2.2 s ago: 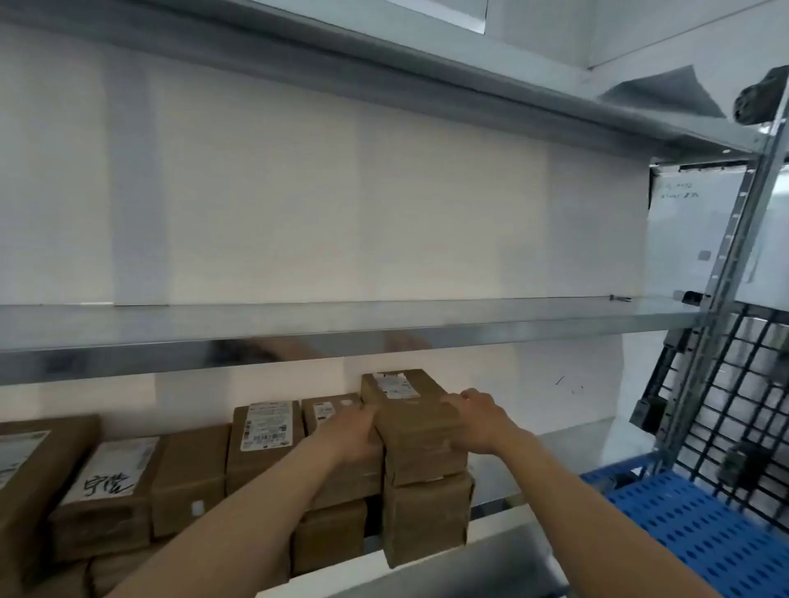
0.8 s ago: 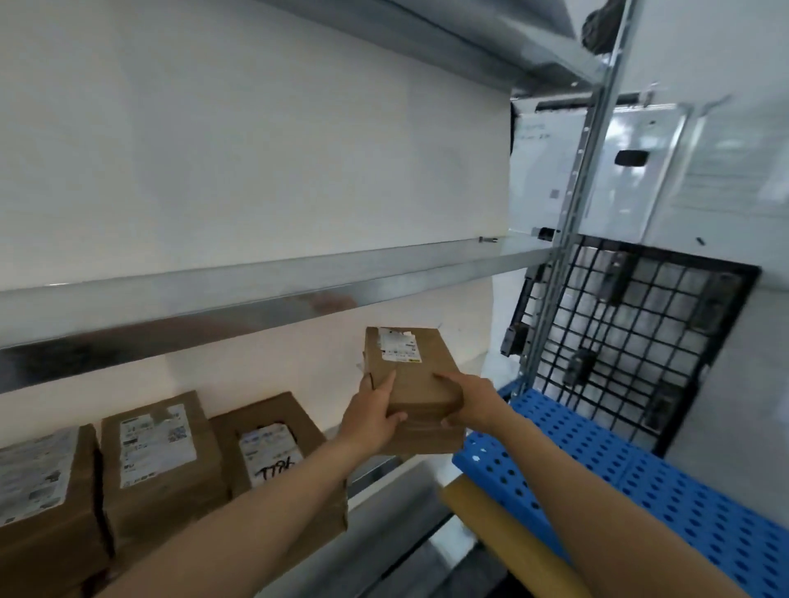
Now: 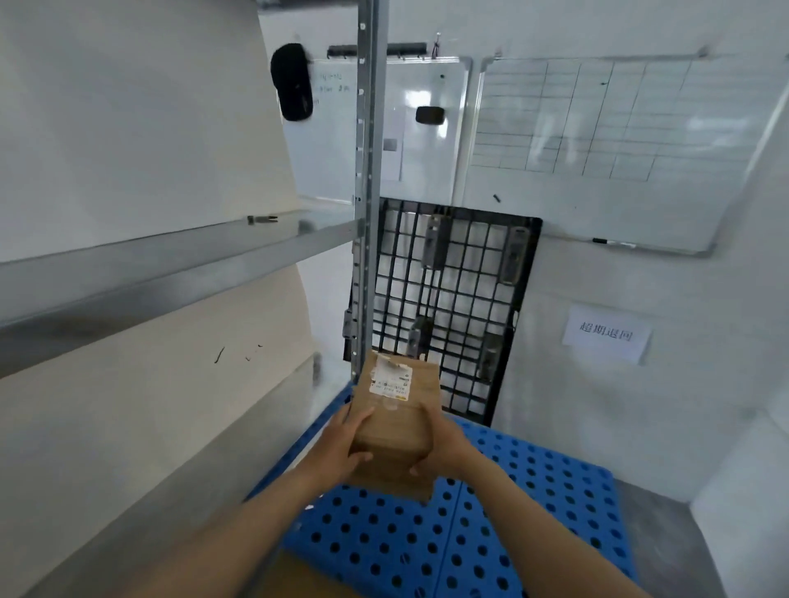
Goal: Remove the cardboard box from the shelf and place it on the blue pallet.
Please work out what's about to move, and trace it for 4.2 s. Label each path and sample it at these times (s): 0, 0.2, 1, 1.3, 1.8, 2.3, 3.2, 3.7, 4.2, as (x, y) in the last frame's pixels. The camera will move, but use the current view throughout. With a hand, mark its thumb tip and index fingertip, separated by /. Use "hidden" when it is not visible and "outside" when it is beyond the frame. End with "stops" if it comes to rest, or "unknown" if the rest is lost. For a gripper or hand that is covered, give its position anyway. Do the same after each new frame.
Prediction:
cardboard box with small torn label: (397, 419) (392, 422) (387, 428) (382, 420) (377, 403) stops
left hand: (371, 454)/(373, 403) (363, 446)/(369, 403) (358, 423)/(361, 380) (347, 417)/(347, 375) (308, 441)/(293, 402) outside unknown
right hand: (410, 472)/(422, 400) (399, 457)/(414, 398) (380, 437)/(401, 398) (379, 428)/(398, 391) (360, 420)/(358, 399) (142, 518)/(121, 467) unknown

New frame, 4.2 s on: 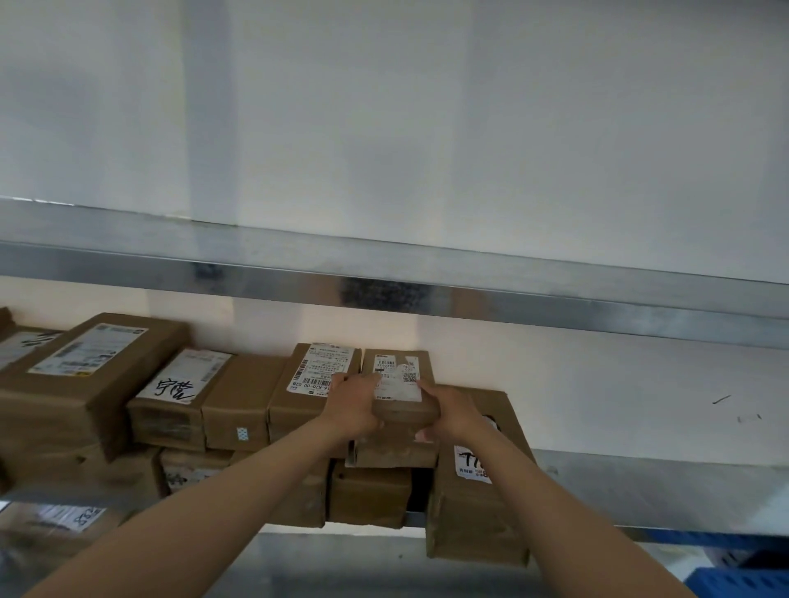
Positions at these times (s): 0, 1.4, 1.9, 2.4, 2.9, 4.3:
cardboard box with QR code label: (397, 404) (563, 432) outside outside outside outside
left hand: (384, 419)/(381, 378) (556, 471)/(548, 404) outside outside outside outside
right hand: (412, 437)/(420, 377) (571, 481)/(597, 419) outside outside outside outside

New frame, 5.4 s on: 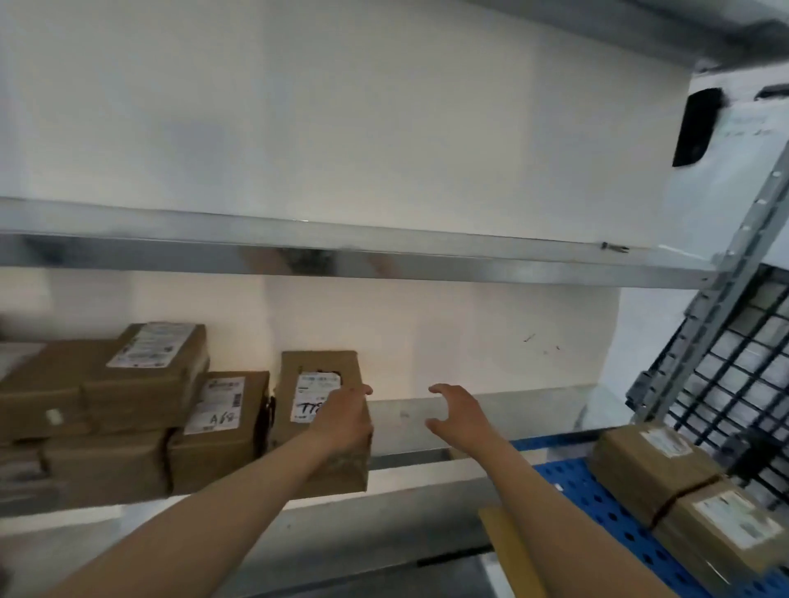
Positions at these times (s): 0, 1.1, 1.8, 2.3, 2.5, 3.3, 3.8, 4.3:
cardboard box with large barcode label: (150, 370) (130, 366) (138, 369) (206, 363) (258, 358) (753, 503) outside outside
left hand: (370, 419)/(369, 388) (118, 411)/(118, 356) (137, 409)/(136, 357) (209, 396)/(210, 353) (258, 390)/(258, 346) (713, 535)/(696, 460) outside outside
right hand: (424, 418)/(430, 385) (152, 418)/(169, 358) (166, 405)/(177, 357) (241, 404)/(255, 353) (285, 400)/(302, 350) (765, 514)/(756, 503) outside outside

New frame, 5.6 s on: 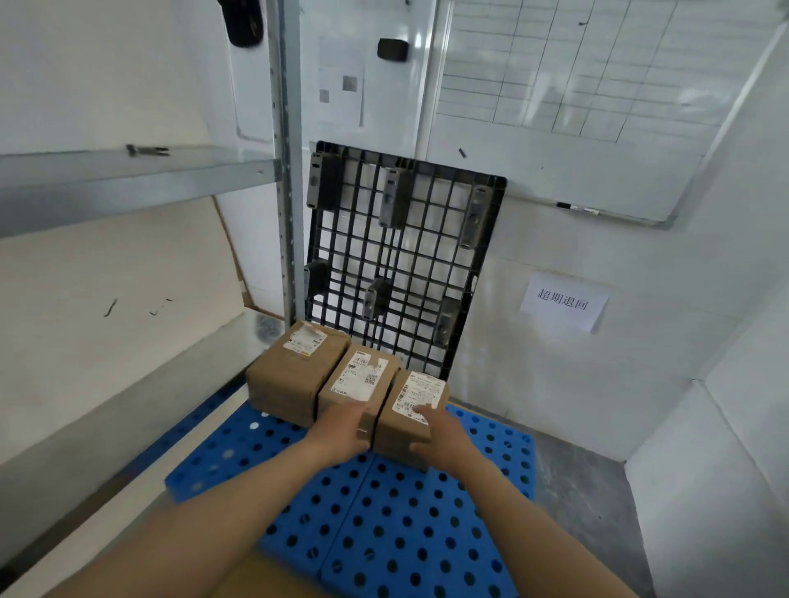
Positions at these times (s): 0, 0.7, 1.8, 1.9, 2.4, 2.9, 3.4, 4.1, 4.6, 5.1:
small plain cardboard box: hidden hidden hidden hidden hidden hidden hidden hidden outside (476, 456)
left hand: (373, 440)/(375, 402) outside/(84, 550) unknown
right hand: (409, 442)/(413, 400) (169, 564)/(166, 498) unknown

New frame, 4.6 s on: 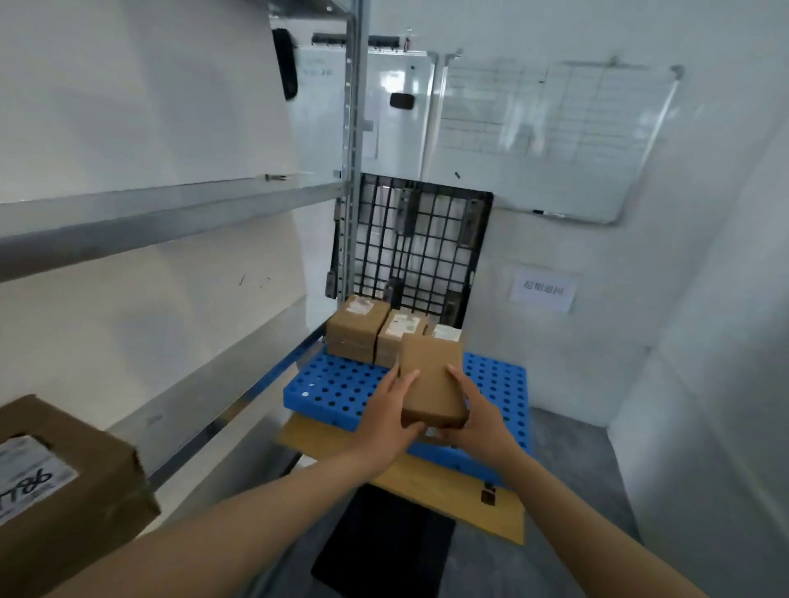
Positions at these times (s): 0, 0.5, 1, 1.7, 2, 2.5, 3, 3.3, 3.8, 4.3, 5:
small plain cardboard box: (433, 382) (494, 331) (501, 348) (475, 363) stops
left hand: (425, 419)/(415, 363) (481, 346)/(481, 312) (493, 360)/(492, 333) (460, 363)/(468, 341) (440, 362)/(439, 334) (296, 395)/(277, 362) outside outside unknown
right hand: (430, 426)/(448, 362) (494, 353)/(508, 317) (505, 362)/(512, 337) (477, 377)/(484, 356) (473, 374)/(483, 350) (349, 386)/(341, 353) (31, 548)/(1, 482) outside unknown

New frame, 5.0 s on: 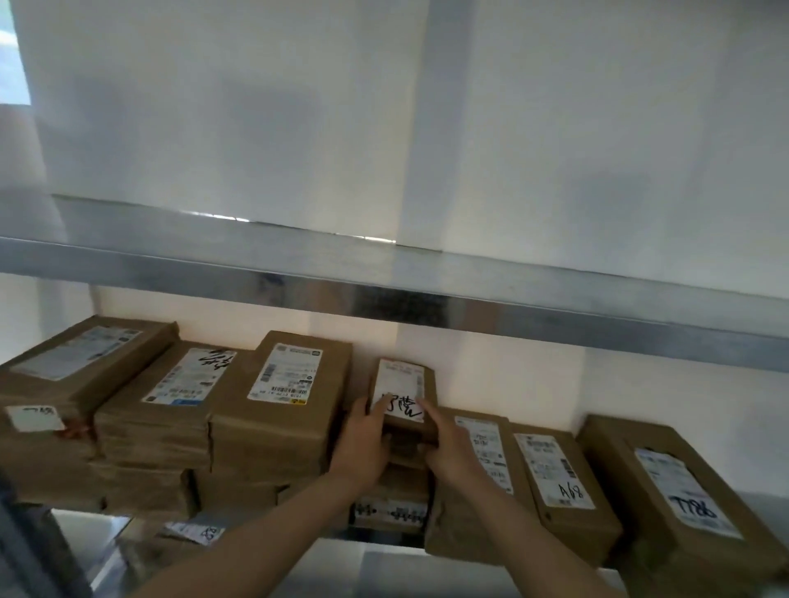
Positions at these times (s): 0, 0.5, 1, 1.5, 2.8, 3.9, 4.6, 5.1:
small cardboard box with handwritten Chinese label: (402, 401) (539, 406) outside outside hidden hidden hidden hidden
left hand: (382, 428)/(387, 384) (523, 441)/(517, 392) outside outside unknown
right hand: (419, 443)/(416, 394) (556, 459)/(551, 403) outside outside unknown

